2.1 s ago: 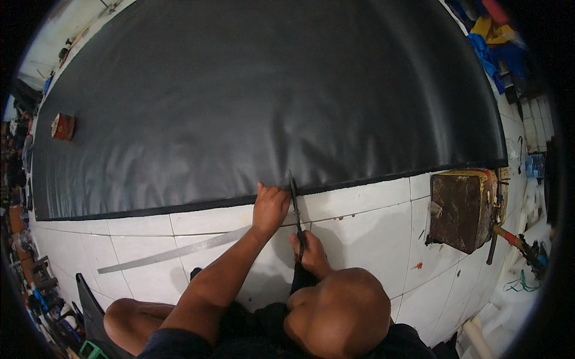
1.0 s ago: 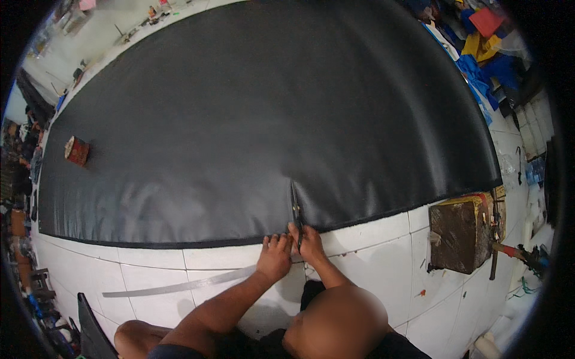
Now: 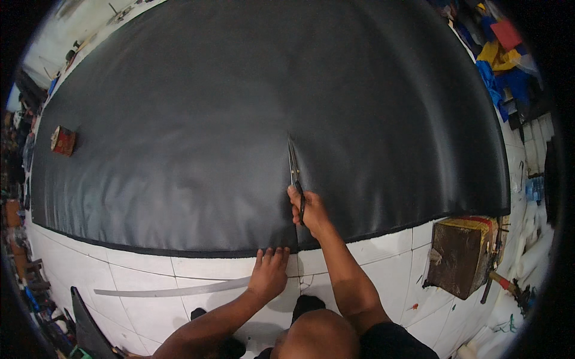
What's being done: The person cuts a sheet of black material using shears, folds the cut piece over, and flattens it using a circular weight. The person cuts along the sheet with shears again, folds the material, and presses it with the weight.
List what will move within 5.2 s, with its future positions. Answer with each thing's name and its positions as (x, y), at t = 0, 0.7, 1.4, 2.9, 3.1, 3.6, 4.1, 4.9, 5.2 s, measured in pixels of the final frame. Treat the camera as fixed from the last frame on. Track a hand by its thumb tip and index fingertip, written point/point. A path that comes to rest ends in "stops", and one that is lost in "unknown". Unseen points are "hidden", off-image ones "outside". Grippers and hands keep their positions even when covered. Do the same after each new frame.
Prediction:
black-handled metal shears: (296, 177) (293, 158) (288, 107) (281, 73) (282, 76) (277, 44) (274, 28) stops
large black leather-like sheet: (283, 121) (282, 115) (280, 117) (290, 105) stops
left hand: (283, 269)/(285, 248) (285, 276)/(287, 252) (286, 279)/(288, 254) (289, 133)/(269, 107) (288, 139)/(269, 114) unknown
right hand: (289, 186)/(296, 205) (285, 168)/(292, 185) (280, 114)/(286, 132) (276, 79)/(281, 95) (276, 83)/(281, 98) (272, 49)/(278, 62) (268, 31)/(273, 45) (267, 34)/(273, 46) (268, 28)/(272, 45)

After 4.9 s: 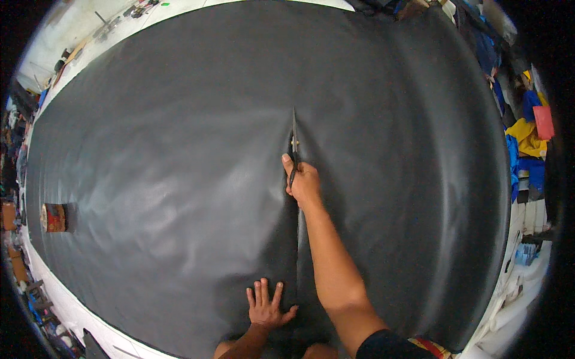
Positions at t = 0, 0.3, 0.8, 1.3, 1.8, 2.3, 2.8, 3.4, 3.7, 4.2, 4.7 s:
black-handled metal shears: (295, 146) (296, 147) (296, 102) (291, 101) (294, 105) (295, 96) (293, 57) (291, 36) (290, 26) (286, 13) (345, 100)
left hand: (296, 309)/(279, 284) (296, 310)/(280, 284) (296, 310)/(281, 285) (259, 145)/(244, 127) (262, 136)/(247, 118) (265, 141)/(249, 123) (263, 142)/(248, 124) (263, 147)/(248, 128) (265, 153)/(250, 133) (266, 158)/(250, 137) (265, 150)/(249, 132)
right hand: (285, 155)/(291, 176) (288, 152)/(290, 173) (285, 104)/(290, 124) (284, 106)/(287, 128) (285, 114)/(290, 137) (289, 104)/(291, 125) (285, 62)/(289, 81) (284, 40)/(289, 57) (282, 28)/(288, 44) (279, 14)/(284, 27) (327, 109)/(334, 113)

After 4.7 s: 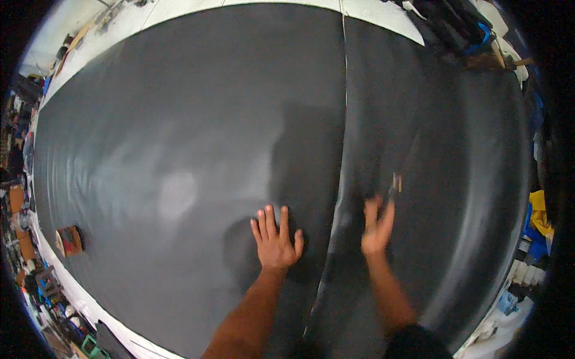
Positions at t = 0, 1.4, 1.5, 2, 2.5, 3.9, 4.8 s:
black-handled metal shears: (394, 186) outside outside outside outside stops
large black leather-like sheet: (413, 184) (413, 184) (413, 184) (413, 184) (396, 327) hidden hidden
left hand: (297, 231)/(282, 209) outside outside outside outside unknown
right hand: (373, 204)/(379, 197) outside outside outside outside/(319, 356) unknown

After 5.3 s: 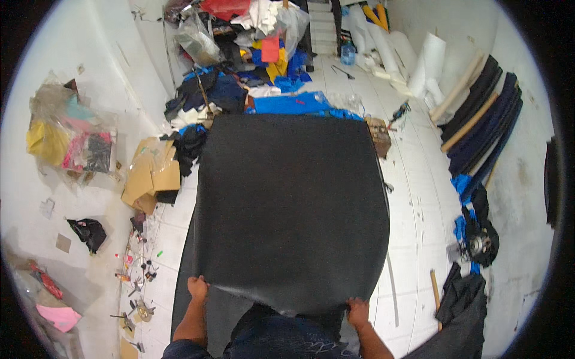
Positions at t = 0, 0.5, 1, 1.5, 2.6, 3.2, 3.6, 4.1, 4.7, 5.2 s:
large black leather-like sheet: (292, 211) (271, 258) (281, 317) (285, 321) (270, 302) (280, 281) (293, 284) (302, 278) (303, 298) (305, 303)
round red tin weight: (290, 351) (290, 351) (290, 351) (290, 351) (290, 351) (289, 351) outside outside stops
left hand: (202, 275)/(200, 278) (198, 316)/(196, 317) outside outside (231, 332)/(231, 334) (243, 332)/(246, 332) (241, 332)/(242, 330) (231, 329)/(231, 328) (224, 335)/(224, 337) (225, 335)/(224, 338)
right hand: (350, 309)/(349, 302) (354, 341)/(354, 334) outside outside (337, 348)/(340, 342) (289, 354)/(294, 348) outside (292, 358)/(295, 356) (328, 351)/(340, 347) (347, 350)/(358, 349)

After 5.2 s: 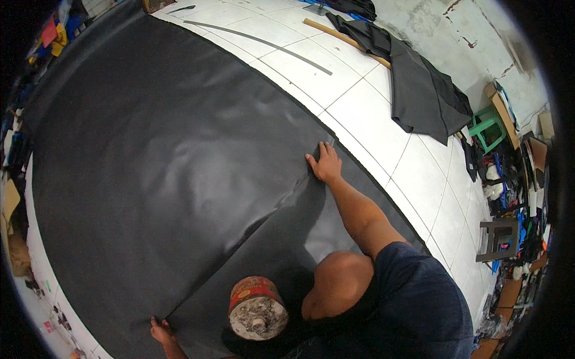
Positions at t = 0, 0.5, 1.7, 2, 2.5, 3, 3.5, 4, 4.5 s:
large black leather-like sheet: (171, 157) (172, 155) (174, 156) (166, 182) (145, 222) (126, 242) (119, 240) (134, 223) (136, 181)
left hand: (151, 317)/(158, 322) (151, 318)/(158, 324) (153, 317)/(159, 321) (159, 314)/(163, 319) (157, 314)/(163, 319) (151, 325)/(155, 326) (164, 318)/(149, 316) (171, 318)/(154, 311) (170, 317)/(144, 304)
right hand: (308, 155)/(323, 143) (313, 152)/(326, 142) (317, 154)/(331, 143) (317, 154)/(326, 142) (268, 220)/(259, 207) (274, 211)/(264, 199) (274, 212)/(264, 199) (251, 300)/(238, 283) (259, 315)/(247, 305)

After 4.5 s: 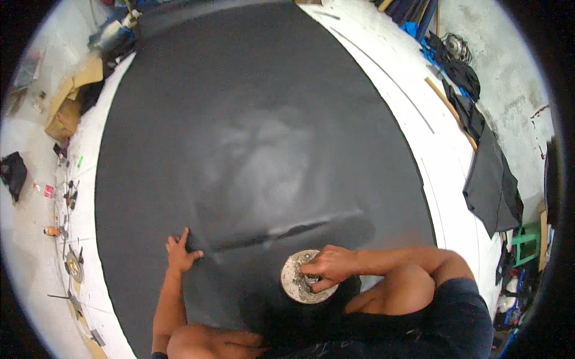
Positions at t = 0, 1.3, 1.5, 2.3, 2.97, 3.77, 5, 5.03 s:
large black leather-like sheet: (256, 126) (238, 78) stops
round red tin weight: (308, 276) (301, 188) stops
left hand: (201, 255)/(184, 229) outside/(312, 358) (244, 346)/(230, 331) (427, 79)/(405, 88) (420, 13)/(413, 17) outside (322, 35)/(314, 33) (322, 36)/(314, 34)
right hand: (315, 286)/(310, 272) (451, 319)/(452, 318) (466, 335)/(463, 343) (507, 101)/(505, 109) (496, 116)/(491, 113) outside (336, 26)/(334, 25) (335, 27)/(334, 26)

